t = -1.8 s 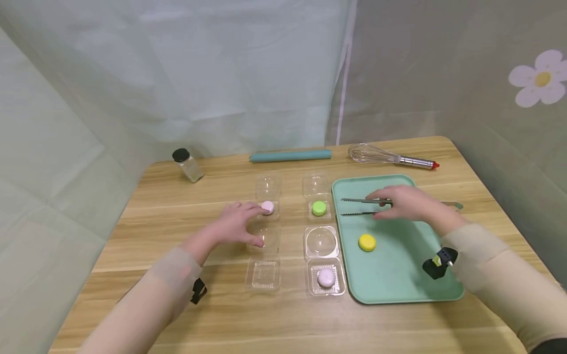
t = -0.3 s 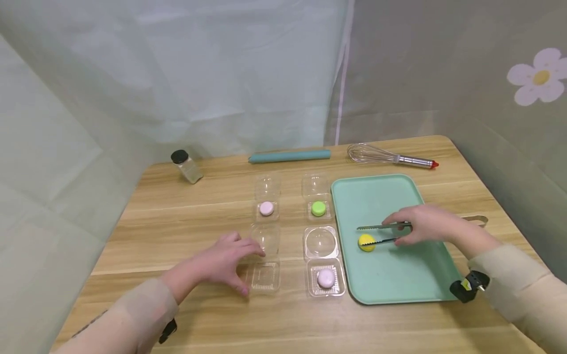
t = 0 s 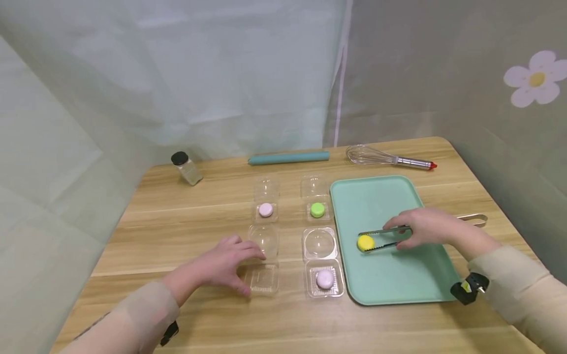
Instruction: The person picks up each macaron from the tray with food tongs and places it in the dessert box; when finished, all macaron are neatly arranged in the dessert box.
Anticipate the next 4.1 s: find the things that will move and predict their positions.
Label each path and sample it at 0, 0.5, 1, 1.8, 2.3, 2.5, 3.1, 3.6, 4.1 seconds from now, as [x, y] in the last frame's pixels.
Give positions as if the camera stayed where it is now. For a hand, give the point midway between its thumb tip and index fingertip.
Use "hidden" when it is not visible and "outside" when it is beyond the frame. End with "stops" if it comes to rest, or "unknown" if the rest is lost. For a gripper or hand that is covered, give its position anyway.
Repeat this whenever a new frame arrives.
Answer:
metal food tongs: [418, 230] [418, 227] [405, 223] [360, 226] [336, 234] [327, 238] [313, 244] [311, 245] [309, 247]
yellow macaron: [365, 242] [363, 238] [350, 233] [308, 239] [284, 251] [277, 257] [263, 268] [262, 272] [261, 275]
right hand: [381, 241] [381, 238] [368, 232] [325, 234] [301, 245] [293, 251] [279, 259] [276, 262] [273, 265]

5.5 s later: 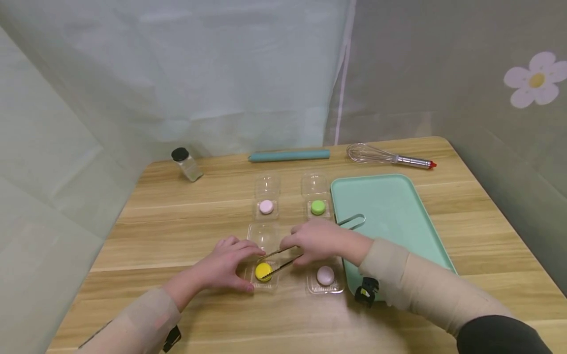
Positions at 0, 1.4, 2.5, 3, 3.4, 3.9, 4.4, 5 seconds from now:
metal food tongs: [313, 244] [392, 205] [435, 199] [446, 205] [448, 211] [450, 217] [453, 220] [454, 221]
left hand: [250, 273] [249, 273] [257, 262] [264, 257] [273, 246] [279, 236] [276, 233] [290, 231]
right hand: [278, 259] [357, 204] [408, 189] [420, 192] [425, 196] [428, 199] [430, 197] [386, 197]

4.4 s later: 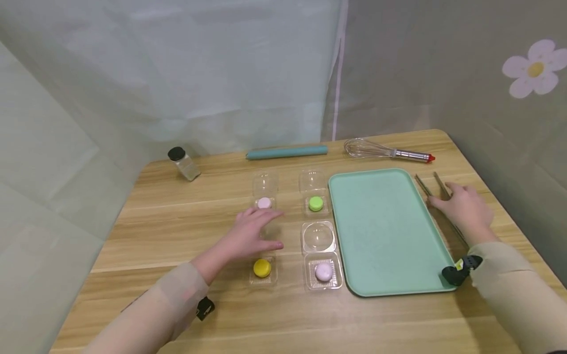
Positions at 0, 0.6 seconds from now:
left hand: [274, 230] [287, 229]
right hand: [429, 192] [384, 192]

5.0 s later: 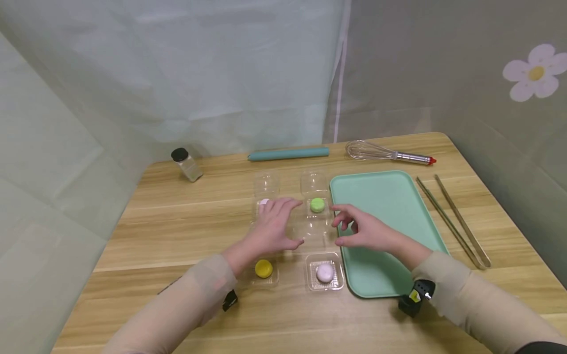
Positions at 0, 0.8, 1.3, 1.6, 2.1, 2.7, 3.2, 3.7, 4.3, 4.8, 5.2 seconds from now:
clear plastic dome lid: [313, 224] [313, 223] [315, 227] [317, 229] [318, 232] [320, 235] [321, 234] [322, 235] [321, 237] [322, 243] [323, 255]
left hand: [292, 222] [294, 223] [298, 226] [301, 228] [301, 232] [299, 235] [302, 235] [305, 235] [303, 238] [305, 245] [308, 256]
right hand: [323, 225] [322, 228] [320, 219] [321, 221] [321, 223] [325, 224] [325, 232] [324, 234] [321, 237] [322, 244] [325, 257]

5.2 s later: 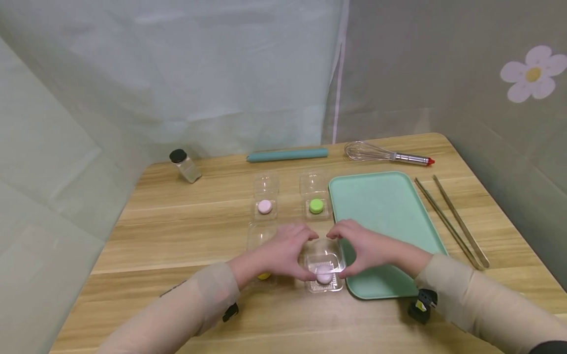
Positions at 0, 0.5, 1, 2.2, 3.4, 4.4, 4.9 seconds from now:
clear plastic dome lid: [322, 257] [323, 266] [323, 270] [325, 268] stops
left hand: [307, 257] [306, 267] [306, 274] [307, 269] [307, 267] [285, 245] [253, 232]
right hand: [324, 258] [323, 268] [321, 273] [322, 273] [324, 262] [318, 247] [291, 228]

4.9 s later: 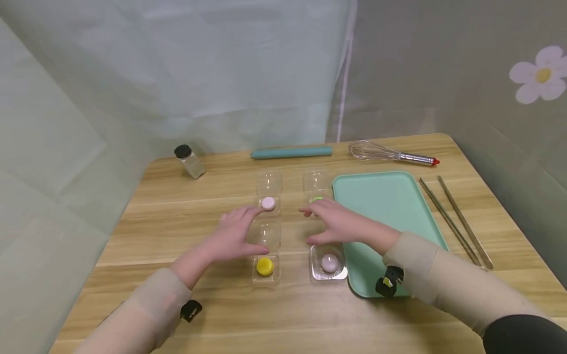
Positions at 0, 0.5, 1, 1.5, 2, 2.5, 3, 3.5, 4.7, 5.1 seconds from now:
clear plastic dome lid: [266, 236] [266, 236] [266, 236] [266, 236] [266, 235] [268, 231] [270, 229] [271, 228] [264, 218] [268, 218]
left hand: [256, 229] [240, 228] [237, 231] [241, 232] [244, 230] [248, 229] [252, 225] [255, 226] [243, 218] [247, 220]
right hand: [294, 226] [275, 227] [271, 228] [267, 229] [267, 229] [269, 226] [270, 222] [270, 223] [272, 226] [274, 215]

